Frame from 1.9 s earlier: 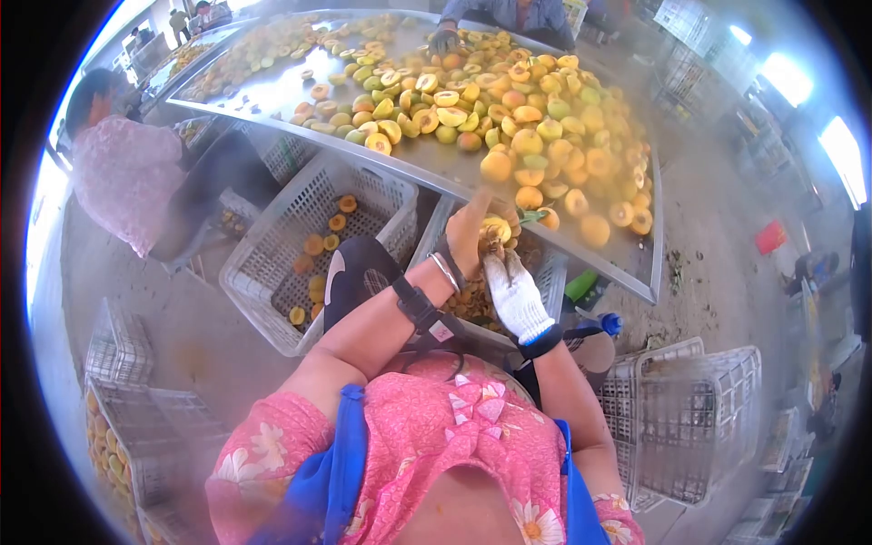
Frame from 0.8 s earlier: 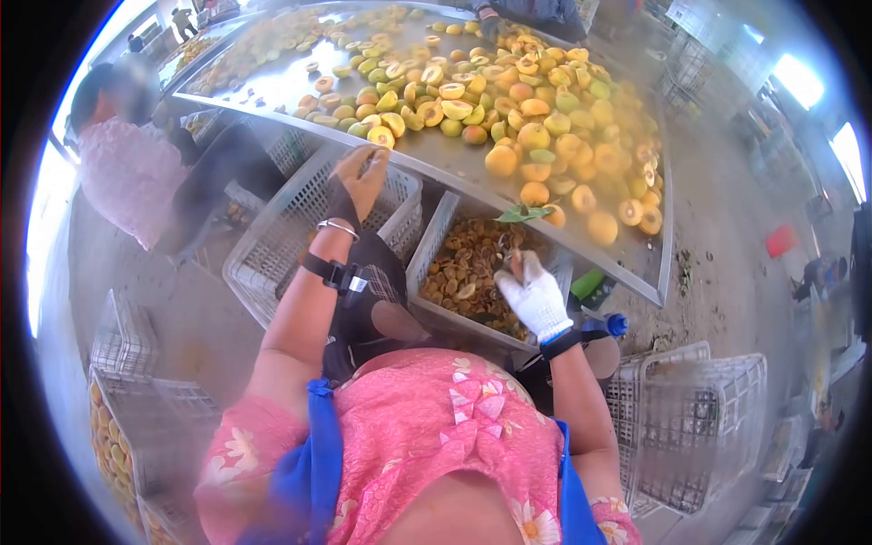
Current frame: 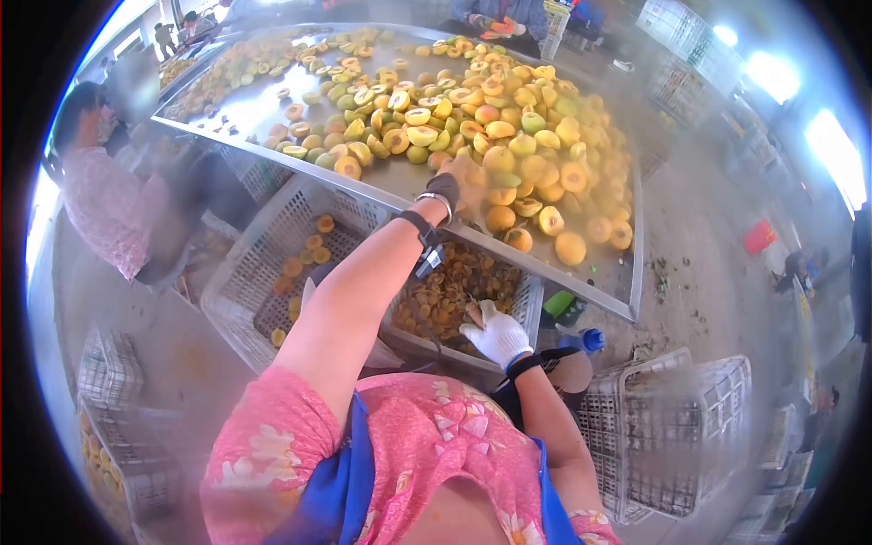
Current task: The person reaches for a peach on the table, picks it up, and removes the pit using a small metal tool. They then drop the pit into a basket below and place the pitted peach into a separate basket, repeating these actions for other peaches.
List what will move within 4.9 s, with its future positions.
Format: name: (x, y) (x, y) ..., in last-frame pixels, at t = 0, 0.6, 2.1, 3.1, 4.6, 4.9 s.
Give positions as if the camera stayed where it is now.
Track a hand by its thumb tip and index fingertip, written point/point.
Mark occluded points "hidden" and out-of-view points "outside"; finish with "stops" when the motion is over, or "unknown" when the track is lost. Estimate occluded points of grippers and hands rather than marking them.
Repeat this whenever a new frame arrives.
small metal pitting tool: (474, 309) (480, 250) (459, 272) (456, 292) (472, 290) (482, 264)
yellow peach half: (467, 198) (465, 229) (460, 258) (463, 279) hidden hidden
yellow peach half: (500, 218) (500, 218) (500, 218) (500, 218) (475, 194) (467, 202)
left hand: (485, 192)/(477, 171) (464, 234)/(469, 211) (452, 225)/(474, 244) (470, 242)/(476, 274) (475, 195)/(466, 178) (466, 196)/(473, 183)
right hand: (466, 323)/(480, 308) (475, 267)/(483, 258) (458, 292)/(461, 285) (453, 300)/(446, 310) (476, 297)/(462, 317) (479, 277)/(472, 286)

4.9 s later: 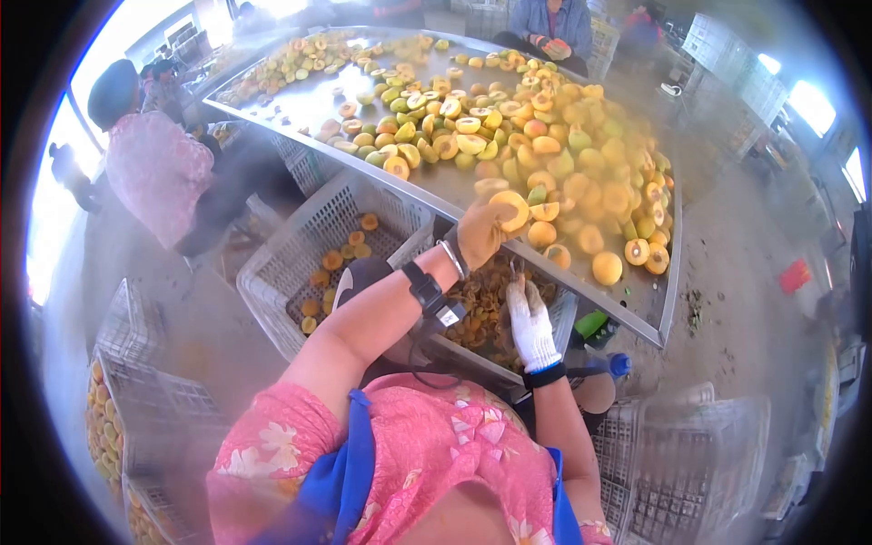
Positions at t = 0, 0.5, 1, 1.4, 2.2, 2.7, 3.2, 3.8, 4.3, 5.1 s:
small metal pitting tool: (518, 272) (498, 260) (487, 276) (495, 269) hidden hidden hidden (471, 298) (514, 298) (557, 298)
yellow peach half: (508, 210) (495, 245) (482, 259) (487, 254) (474, 252) (467, 250) (451, 244) (432, 236) hidden hidden
left hand: (508, 204)/(516, 192) (484, 230)/(499, 224) (469, 227)/(493, 247) (470, 220)/(488, 232) (458, 216)/(478, 227) (459, 222)/(469, 246) (472, 236)/(485, 260) (413, 202)/(441, 219) (506, 222)/(502, 215) (512, 268)/(510, 260)
right hand: (514, 285)/(506, 294) (491, 277)/(500, 270) (476, 299)/(485, 280) (490, 288)/(498, 273) (491, 288)/(495, 267) (459, 286)/(459, 278) (479, 293)/(461, 298) (493, 305)/(471, 327) (524, 304)/(504, 316) (565, 306)/(542, 314)

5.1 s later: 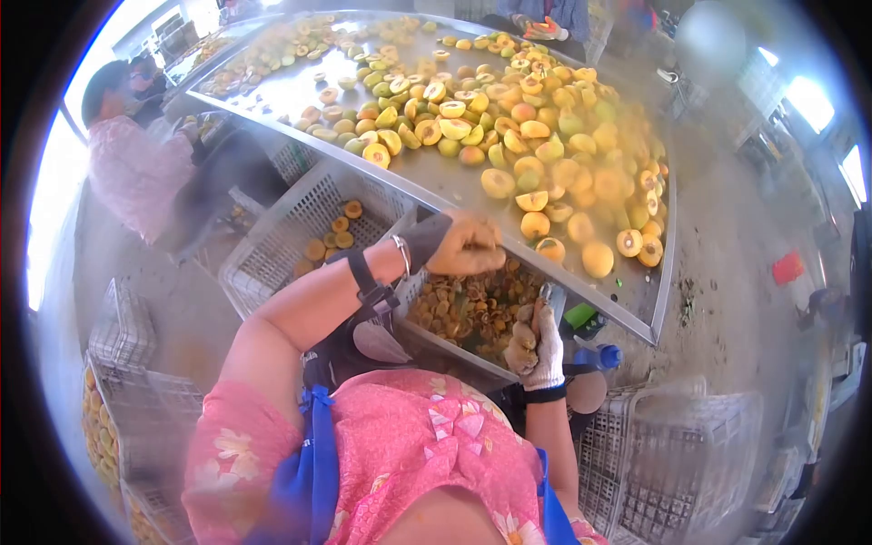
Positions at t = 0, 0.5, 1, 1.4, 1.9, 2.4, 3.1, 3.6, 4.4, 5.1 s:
small metal pitting tool: (544, 297) (529, 299) (500, 266) (485, 260) (474, 272) (463, 297) (462, 292) (486, 300) (507, 274) (496, 272)
yellow peach half: (497, 183) (506, 187) (491, 217) (491, 241) (486, 251) (486, 276) (473, 268) hidden hidden hidden
yellow peach half: hidden hidden (510, 188) (510, 188) (510, 188) (510, 188) (510, 188) (510, 188) (498, 204) (494, 253)
left hand: (494, 266)/(492, 258) (510, 198)/(505, 176) (475, 198)/(495, 197) (478, 243)/(488, 226) (462, 224)/(485, 231) (488, 252)/(492, 275) (455, 228)/(485, 249) (459, 179)/(455, 155) (496, 197)/(507, 185) (478, 228)/(503, 238)
right hand: (552, 306)/(527, 313) (535, 306)/(511, 315) (497, 286)/(494, 294) (481, 281)/(489, 276) (468, 290)/(466, 285) (463, 304)/(451, 311) (476, 305)/(456, 327) (488, 306)/(475, 324) (504, 289)/(493, 297) (486, 284)/(489, 275)

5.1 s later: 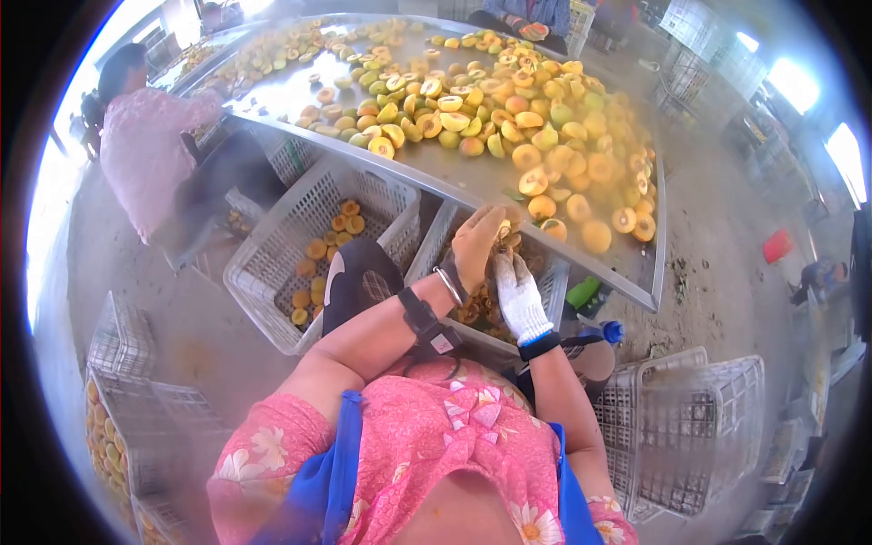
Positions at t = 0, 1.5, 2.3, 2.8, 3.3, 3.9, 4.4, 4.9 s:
small metal pitting tool: (507, 248) (502, 276) (524, 247) (509, 233) (499, 252) (485, 265) (472, 277) (513, 277)
yellow peach half: (533, 181) (533, 181) (525, 191) (500, 224) (492, 232) (486, 252) (468, 252) hidden
left hand: (490, 205)/(512, 214) (520, 178)/(540, 159) (522, 196)/(531, 180) (504, 221)/(509, 202) (484, 209)/(504, 227) (487, 216)/(495, 245) (454, 209)/(475, 231) (406, 157)/(405, 150)
right hand: (499, 259)/(499, 252) (506, 282)/(492, 299) (523, 261)/(514, 269) (504, 248)/(503, 244) (489, 282)/(487, 260) (480, 268)/(461, 282) (491, 277)/(466, 286) (516, 278)/(501, 291)

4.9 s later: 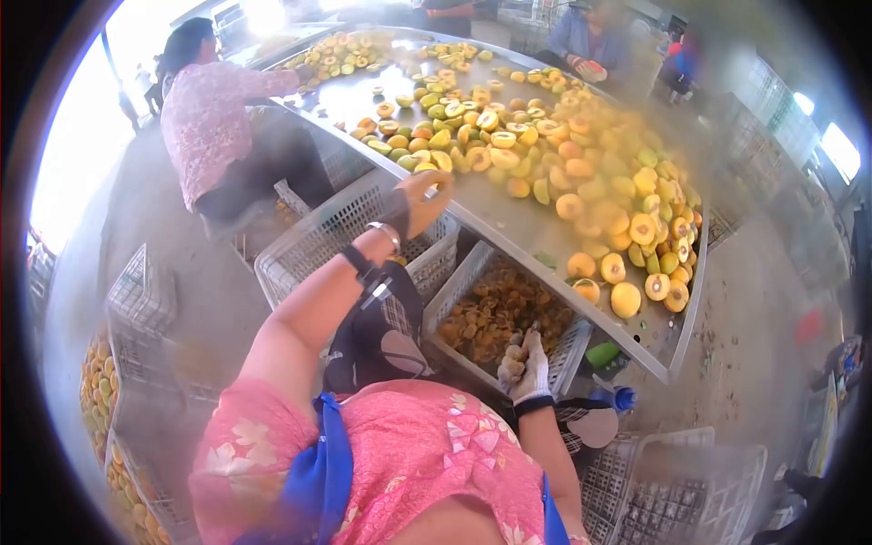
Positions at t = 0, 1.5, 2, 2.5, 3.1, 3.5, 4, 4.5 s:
small metal pitting tool: (534, 330) (534, 283) (517, 304) (506, 321) (506, 331) (511, 336) (523, 326) (537, 315)
yellow peach half: hidden (533, 269) (528, 291) (503, 279) hidden hidden hidden hidden
left hand: (449, 190)/(450, 183) (530, 236)/(545, 259) (538, 248)/(543, 287) (501, 234)/(516, 266) (629, 199)/(634, 173) (658, 192)/(648, 174) (621, 235)/(624, 213) (530, 204)/(555, 209)
right hand: (537, 331)/(519, 341) (525, 297)/(532, 289) (507, 317)/(502, 310) (521, 328)/(498, 343) (499, 340)/(502, 343) (504, 339)/(497, 338) (505, 338)/(509, 341) (528, 327)/(521, 333)

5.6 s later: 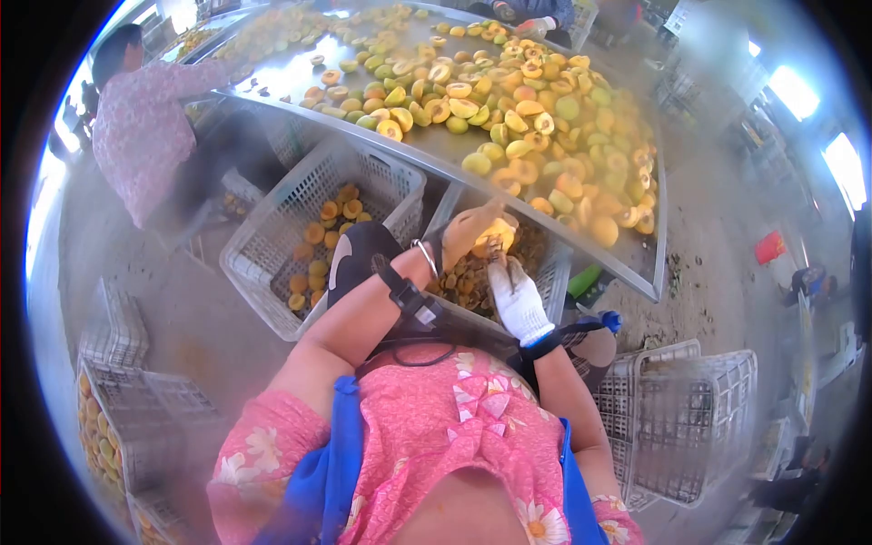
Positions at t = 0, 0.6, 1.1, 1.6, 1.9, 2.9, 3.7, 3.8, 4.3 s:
small metal pitting tool: (496, 255) (490, 253) (495, 259) (515, 268) (511, 264) (504, 232) (471, 243) (475, 247) (490, 268)
yellow peach half: (505, 181) (505, 181) (505, 181) (505, 181) (483, 172) (498, 220) (463, 226) (473, 225) (486, 260)
left hand: (496, 199)/(515, 227) (495, 200)/(512, 220) (502, 203)/(527, 230) (425, 147)/(417, 135) (485, 174)/(474, 162) (494, 215)/(510, 199) (452, 176)/(477, 195) (468, 187)/(485, 201) (500, 202)/(515, 235)
right hand: (493, 268)/(496, 265) (485, 266)/(477, 264) (510, 265)/(492, 285) (521, 271)/(504, 282) (516, 268)/(502, 284) (502, 252)/(501, 254) (466, 256)/(459, 245) (474, 257)/(464, 249) (493, 263)/(474, 272)

